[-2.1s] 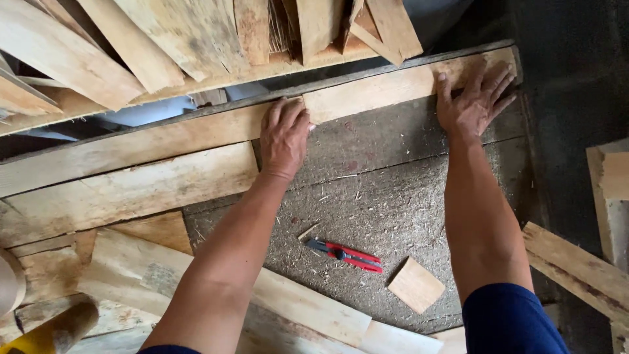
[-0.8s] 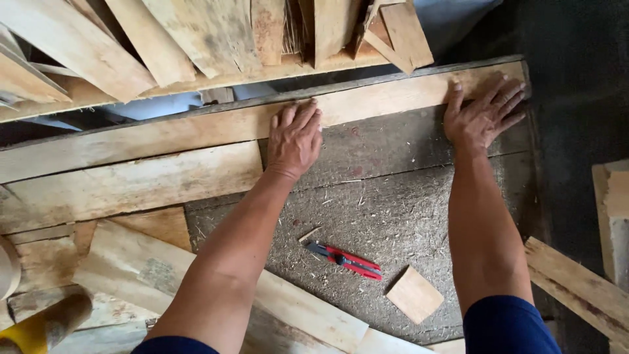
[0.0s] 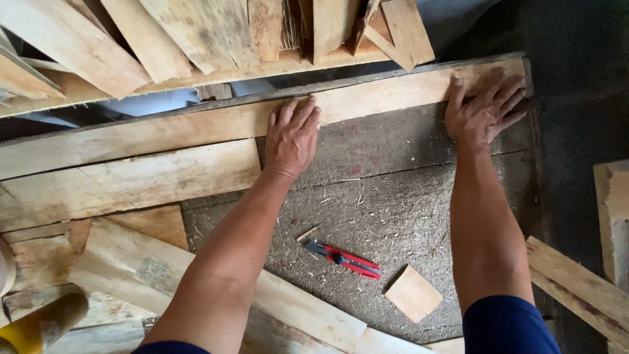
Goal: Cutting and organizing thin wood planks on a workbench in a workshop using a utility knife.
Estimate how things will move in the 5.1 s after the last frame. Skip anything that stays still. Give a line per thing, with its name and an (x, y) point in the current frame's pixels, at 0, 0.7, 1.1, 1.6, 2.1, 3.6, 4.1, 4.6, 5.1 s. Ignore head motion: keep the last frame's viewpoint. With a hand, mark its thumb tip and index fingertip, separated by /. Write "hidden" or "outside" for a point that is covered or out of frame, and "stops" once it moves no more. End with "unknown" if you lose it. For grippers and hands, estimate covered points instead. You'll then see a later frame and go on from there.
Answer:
long pale veneer sheet with a notch: (128, 277) (128, 277) (128, 277) (128, 277) (128, 277) (128, 277) (128, 277) (128, 277) (220, 317)
bunch of veneer offcuts with a narrow strip: (300, 317) (300, 317) (300, 317) (300, 317) (300, 317) (257, 338) (279, 323) (346, 293) (434, 275)
left hand: (316, 126)/(316, 109) (313, 127)/(311, 110) (315, 127)/(309, 113) (318, 134)/(308, 106) (318, 224)/(299, 198) (258, 309)/(261, 306) (271, 306)/(274, 299) (258, 285)/(260, 285) (265, 280)/(267, 280)
right hand: (459, 81)/(505, 72) (462, 79)/(509, 68) (470, 86)/(518, 75) (429, 180)/(461, 163) (355, 334)/(377, 314) (297, 339)/(312, 304) (328, 328)/(336, 297) (384, 307)/(393, 276) (452, 297)/(467, 274)

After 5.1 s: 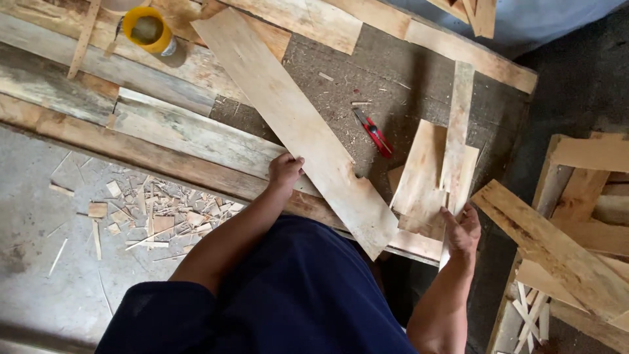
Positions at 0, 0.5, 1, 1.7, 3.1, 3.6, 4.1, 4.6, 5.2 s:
red utility knife: (374, 133) (374, 133) (370, 133) (365, 134) (460, 197) (452, 190) (463, 195) (460, 209) (461, 213)
long pale veneer sheet with a notch: (295, 128) (313, 98) (222, 35) (67, 22) (298, 33) (278, 44) (276, 63) (284, 82) (313, 68)
bunch of veneer offcuts with a narrow strip: (442, 177) (460, 186) (459, 186) (468, 223) stops
left hand: (303, 157)/(303, 160) (318, 154)/(317, 159) (250, 92)/(241, 91) (61, 64)/(61, 66) (337, 110)/(335, 118) (303, 107)/(303, 112) (309, 126)/(307, 132) (328, 146)/(326, 149) (344, 140)/(340, 148)
right hand: (443, 209)/(456, 201) (455, 218)/(473, 216) (451, 191)/(464, 192) (367, 143)/(379, 138) (444, 191)/(458, 188) (432, 187)/(438, 184) (436, 192)/(442, 189) (432, 211)/(440, 207) (434, 210)/(454, 204)

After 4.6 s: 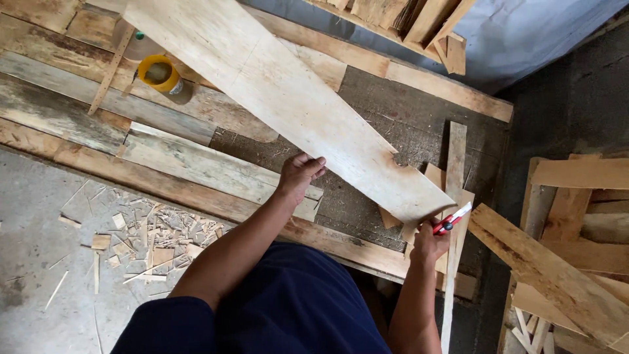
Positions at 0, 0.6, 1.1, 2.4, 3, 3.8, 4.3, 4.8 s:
red utility knife: (451, 219) (452, 222) (442, 209) (396, 157) (395, 160) (397, 185) (398, 180) (397, 172)
long pale veneer sheet with a notch: (285, 103) (308, 90) (357, 96) (439, 95) (401, 104) (352, 159) (354, 150) (356, 143)
left hand: (324, 160)/(322, 162) (338, 154)/(334, 161) (354, 151)/(351, 159) (300, 147)/(300, 149) (261, 102)/(266, 105) (233, 139)/(235, 139) (236, 128)/(237, 126) (239, 130)/(232, 118)
right hand: (426, 224)/(433, 220) (427, 222)/(446, 216) (437, 211)/(457, 203) (366, 153)/(372, 163) (368, 153)/(380, 150) (374, 182)/(378, 184) (374, 177)/(377, 178) (373, 168)/(377, 171)

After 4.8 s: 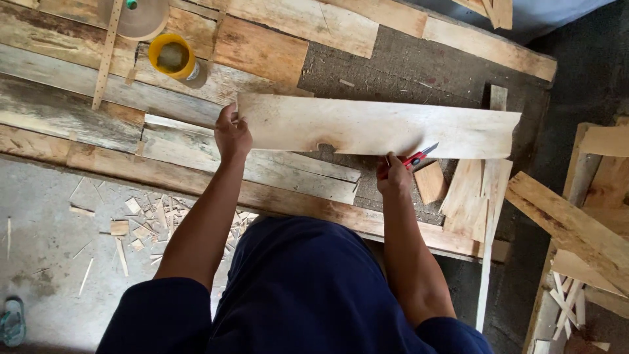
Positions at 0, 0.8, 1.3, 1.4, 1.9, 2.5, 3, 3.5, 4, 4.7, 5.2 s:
red utility knife: (418, 156) (415, 150) (419, 156) (429, 167) (493, 218) (545, 233) (542, 230) (502, 216) (383, 165) (360, 150) (363, 150)
brown-streaked wooden plank: (577, 232) (577, 232) (577, 232) (577, 232) (577, 232) (577, 232) (587, 248) (552, 172) (356, 136) (336, 133) (334, 134)
left hand: (245, 118)/(234, 104) (261, 122)/(249, 96) (260, 125)/(250, 101) (256, 124)/(246, 101) (245, 121)/(239, 111) (248, 126)/(236, 118) (246, 123)/(241, 116) (252, 117)/(250, 110) (258, 117)/(255, 111) (331, 140)/(331, 103) (331, 139)/(330, 103)
right hand: (391, 152)/(396, 155) (391, 144)/(391, 143) (399, 155)/(399, 154) (411, 168)/(416, 164) (484, 225)/(496, 226) (516, 226)/(532, 225) (521, 227)/(542, 227) (494, 212)/(499, 214) (375, 168)/(372, 160) (348, 160)/(348, 158) (346, 162)/(350, 158)

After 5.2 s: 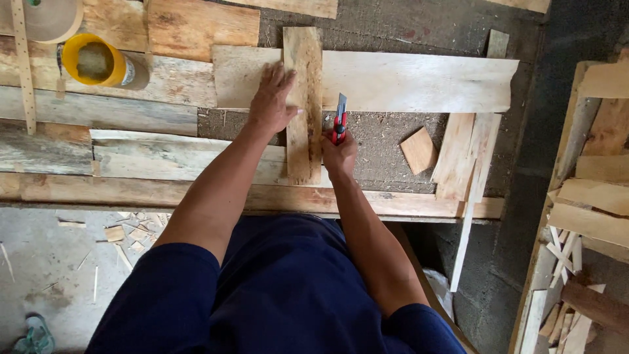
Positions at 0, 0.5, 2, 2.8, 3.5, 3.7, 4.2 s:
red utility knife: (340, 120) (339, 121) (339, 122) (445, 115) (450, 130) stops
left hand: (301, 112)/(293, 69) (301, 113)/(294, 72) (305, 117)/(291, 72) (307, 116)/(287, 72) (210, 95)/(197, 82) (214, 87)/(202, 76) (214, 87)/(210, 79)
right hand: (322, 138)/(327, 132) (323, 138)/(327, 133) (321, 139)/(326, 136) (421, 110)/(424, 113) (422, 121)/(425, 123) (422, 125)/(421, 126) (421, 126)/(423, 128)

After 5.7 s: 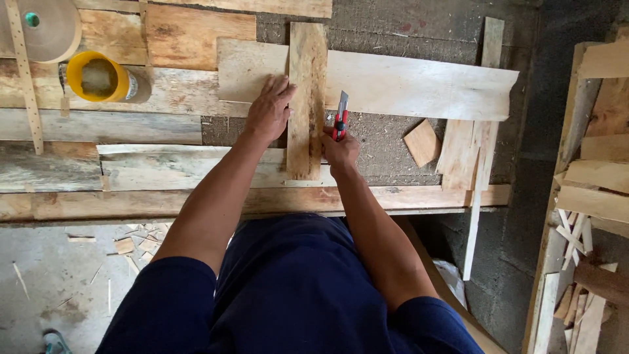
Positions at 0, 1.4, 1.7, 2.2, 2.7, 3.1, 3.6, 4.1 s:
red utility knife: (340, 117) (341, 116) (341, 115) (343, 113) (350, 104) (328, 72) stops
left hand: (292, 112)/(295, 85) (295, 116)/(293, 85) (301, 113)/(294, 82) (294, 98)/(305, 68) (305, 91)/(305, 69) (307, 100)/(312, 70) (311, 95)/(314, 72) (312, 98)/(315, 76)
right hand: (321, 135)/(324, 129) (323, 133)/(326, 130) (323, 132)/(326, 129) (323, 131)/(326, 127) (331, 117)/(341, 115) (334, 97)/(334, 65) (329, 93)/(332, 64) (336, 89)/(332, 65)

